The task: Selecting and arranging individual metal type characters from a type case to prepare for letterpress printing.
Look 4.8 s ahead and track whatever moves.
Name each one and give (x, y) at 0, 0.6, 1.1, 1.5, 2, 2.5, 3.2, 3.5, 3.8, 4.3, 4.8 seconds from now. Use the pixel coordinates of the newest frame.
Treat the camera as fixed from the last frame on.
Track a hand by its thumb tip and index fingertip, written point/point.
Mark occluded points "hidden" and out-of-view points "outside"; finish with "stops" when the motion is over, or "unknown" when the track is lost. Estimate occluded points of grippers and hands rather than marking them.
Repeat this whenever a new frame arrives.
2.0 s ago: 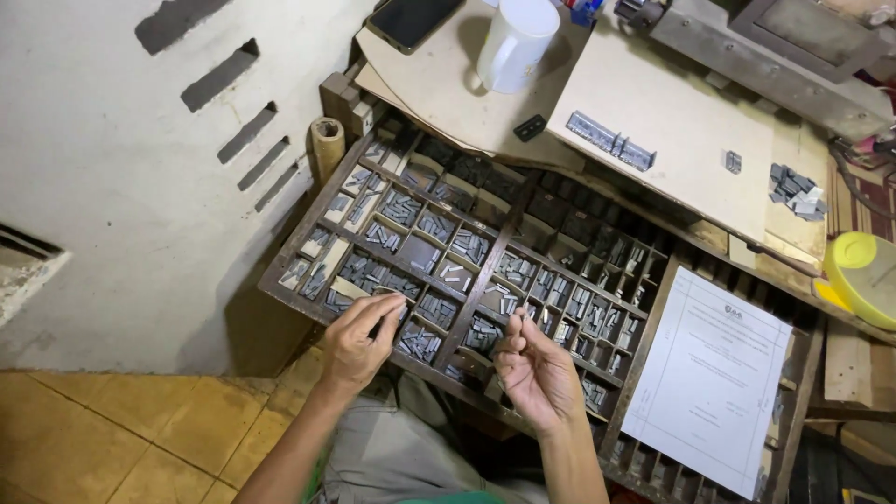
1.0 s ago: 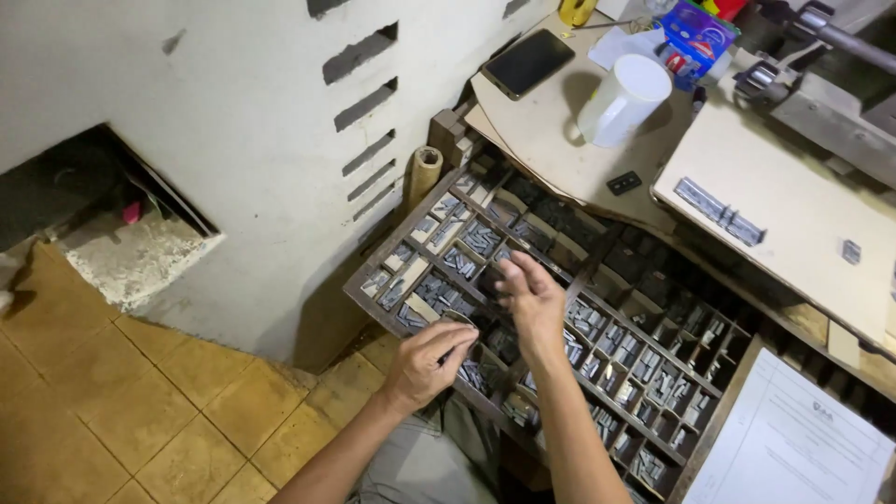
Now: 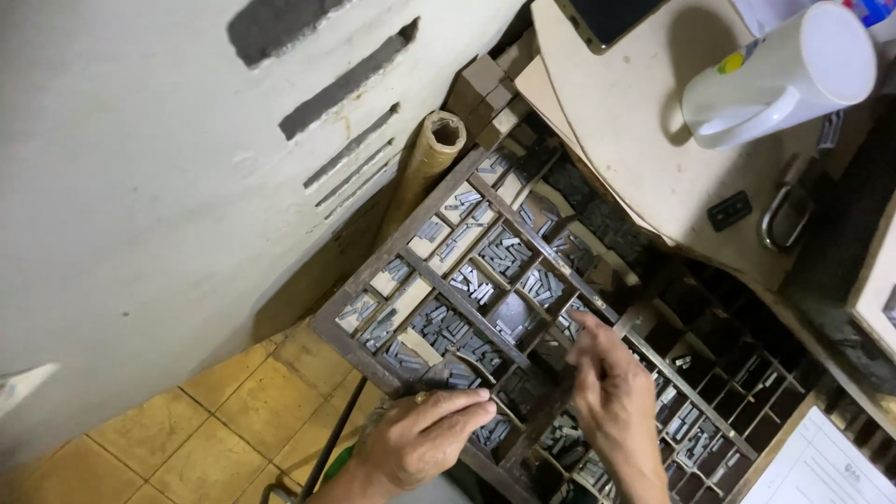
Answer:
short row of metal type: hidden hidden hidden hidden hidden (475, 404) outside outside outside outside outside
left hand: (487, 422)/(493, 404) (496, 449)/(493, 399) (504, 455)/(492, 394) (508, 431)/(498, 390) (499, 398)/(501, 383) (478, 409)/(479, 386) outside outside outside outside outside
right hand: (590, 361)/(571, 325) (536, 342)/(544, 340) (583, 324)/(591, 328) (560, 381)/(546, 347) (551, 370)/(522, 333) (531, 410)/(524, 377) outside outside outside/(576, 494) (627, 503)/(627, 485) outside/(624, 483)

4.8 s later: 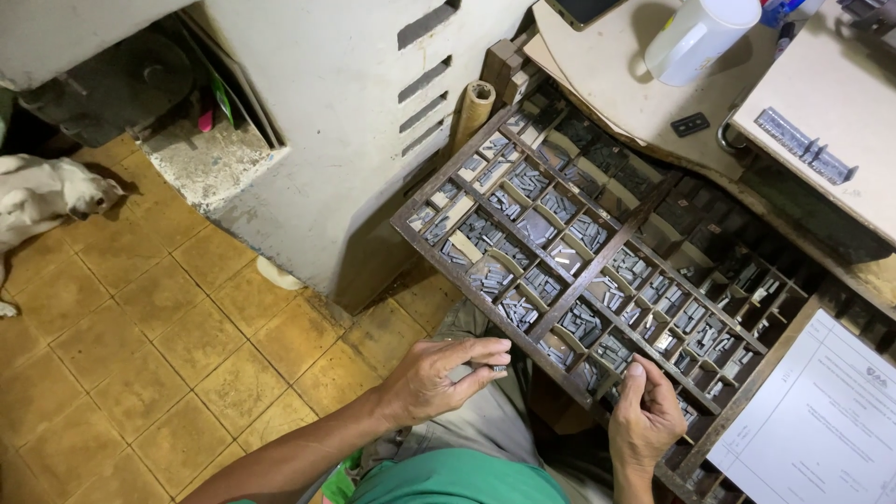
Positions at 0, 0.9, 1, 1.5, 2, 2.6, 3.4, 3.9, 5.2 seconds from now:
short row of metal type: (498, 368) (515, 374) (516, 377) (517, 381) (519, 383) (516, 365) (513, 342) hidden (520, 370)
left hand: (501, 379)/(507, 342) (514, 385)/(524, 349) (515, 386)/(524, 353) (516, 390)/(526, 356) (519, 386)/(526, 380) (500, 384)/(510, 373) (516, 354)/(523, 327) (523, 372)/(553, 371) (519, 379)/(529, 356)
right hand: (639, 368)/(638, 356) (522, 393)/(521, 372) (521, 392)/(520, 372) (523, 394)/(522, 373) (583, 364)/(581, 356) (502, 279)/(486, 277) (571, 347)/(555, 331) (548, 379)/(557, 339) (549, 363)/(548, 356)

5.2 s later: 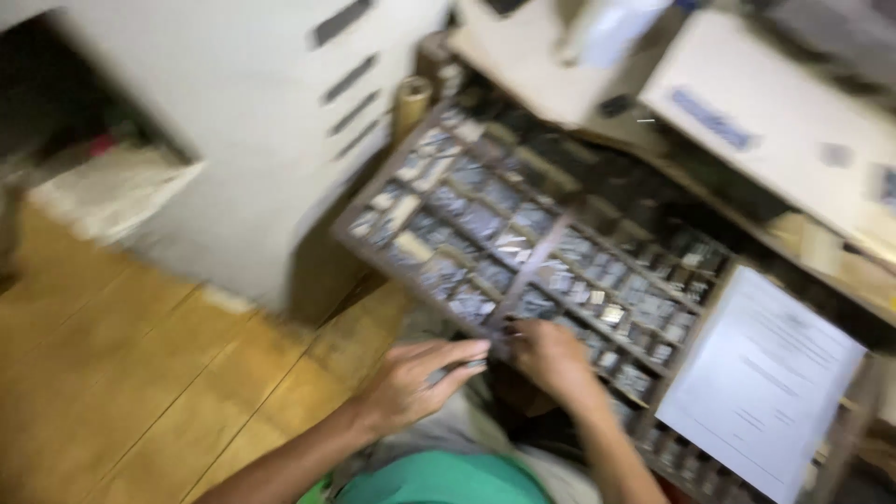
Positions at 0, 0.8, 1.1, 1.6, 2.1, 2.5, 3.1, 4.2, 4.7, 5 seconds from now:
short row of metal type: (477, 363) hidden hidden hidden (578, 388) (576, 392) (577, 392) (577, 395) (646, 313) (692, 258)
right hand: (511, 351)/(510, 344) (534, 342)/(507, 334) (530, 346)/(528, 342) (596, 383)/(602, 379) (610, 404)/(602, 395) (593, 398)/(579, 392) (593, 411)/(582, 394) (593, 412)/(583, 395) (578, 400)/(583, 397) (615, 349)/(613, 342)

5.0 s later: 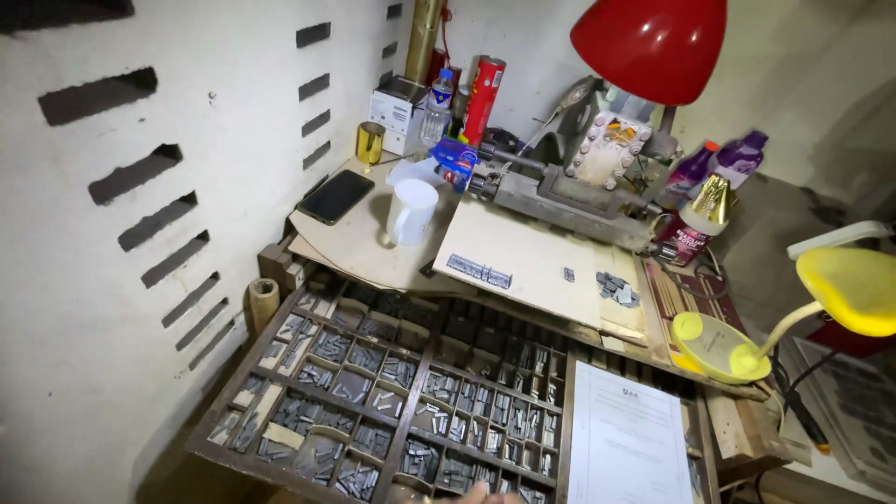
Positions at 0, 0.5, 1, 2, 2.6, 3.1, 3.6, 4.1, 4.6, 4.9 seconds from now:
short row of metal type: (506, 374) (529, 285) (515, 288) stops
flat metal spacer: hidden hidden hidden (621, 290) (519, 288) hidden hidden hidden hidden hidden
left hand: (468, 503)/(473, 449) (395, 457)/(394, 423) (396, 458)/(398, 430) (394, 459)/(396, 437) (393, 463)/(395, 440) (392, 464)/(391, 454) (390, 468)/(382, 476) (396, 460)/(390, 468) (414, 499)/(412, 475) outside
right hand: (484, 477)/(483, 471) (533, 292)/(539, 302) (516, 288)/(517, 295) (626, 294)/(623, 298) (525, 289)/(519, 288) (540, 364)/(533, 354) (479, 442)/(472, 431) (469, 429)/(469, 424) (482, 463)/(473, 455) outside

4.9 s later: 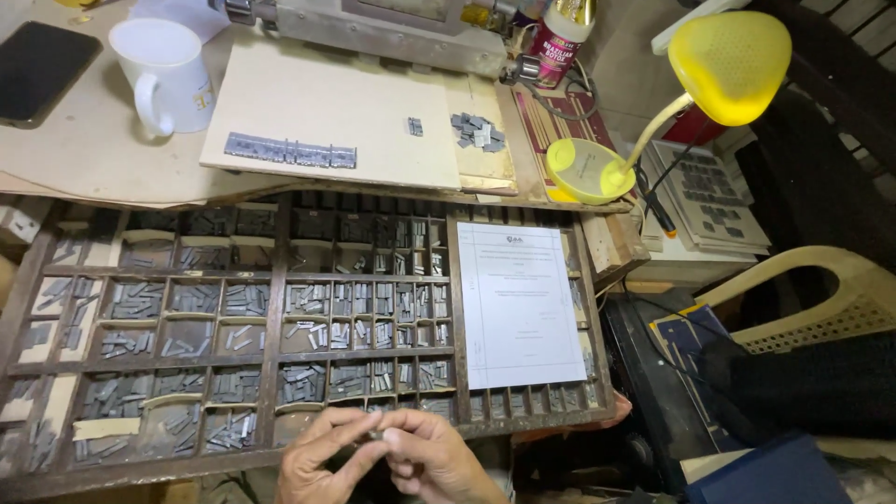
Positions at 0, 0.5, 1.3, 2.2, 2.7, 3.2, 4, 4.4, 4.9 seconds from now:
short row of metal type: (375, 434) (342, 397) (328, 389) hidden hidden hidden (277, 455) (265, 458) (269, 456)
left hand: (382, 448)/(378, 416) (339, 414)/(338, 394) (327, 398)/(324, 376) outside/(354, 500) outside outside/(53, 499) (260, 478)/(250, 447) (262, 476)/(260, 453) (264, 475)/(262, 451)
right hand: (384, 438)/(374, 436) (428, 397)/(424, 397) (417, 395)/(418, 387) (269, 417)/(268, 410) (31, 439)/(61, 401) (147, 392)/(146, 388) (304, 439)/(294, 434) (398, 344)/(386, 319) (394, 340)/(383, 318)

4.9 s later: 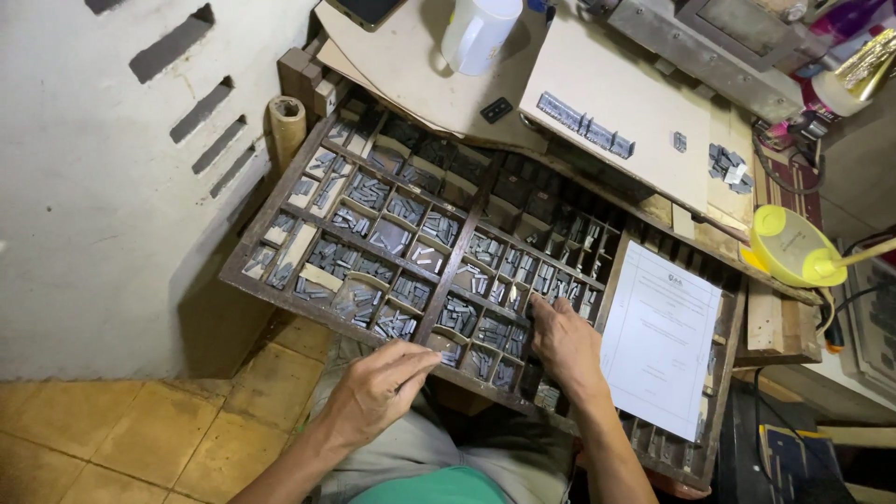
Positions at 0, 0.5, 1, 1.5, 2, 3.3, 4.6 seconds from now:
short row of metal type: (438, 360) (437, 357) (471, 371) (483, 402) (462, 385) hidden (414, 339)
small metal type piece: hidden (530, 308) (532, 363) hidden hidden hidden hidden
left hand: (427, 373)/(438, 353) (431, 368)/(438, 349) (466, 386)/(472, 363) (476, 409)/(490, 387) (460, 393)/(469, 378) (374, 344)/(375, 326) (408, 348)/(409, 324)
right hand: (539, 317)/(534, 294) (533, 306)/(535, 307) (538, 369)/(535, 357) (483, 395)/(474, 390) (472, 313)/(467, 306) (392, 277)/(390, 283) (435, 337)/(415, 334)

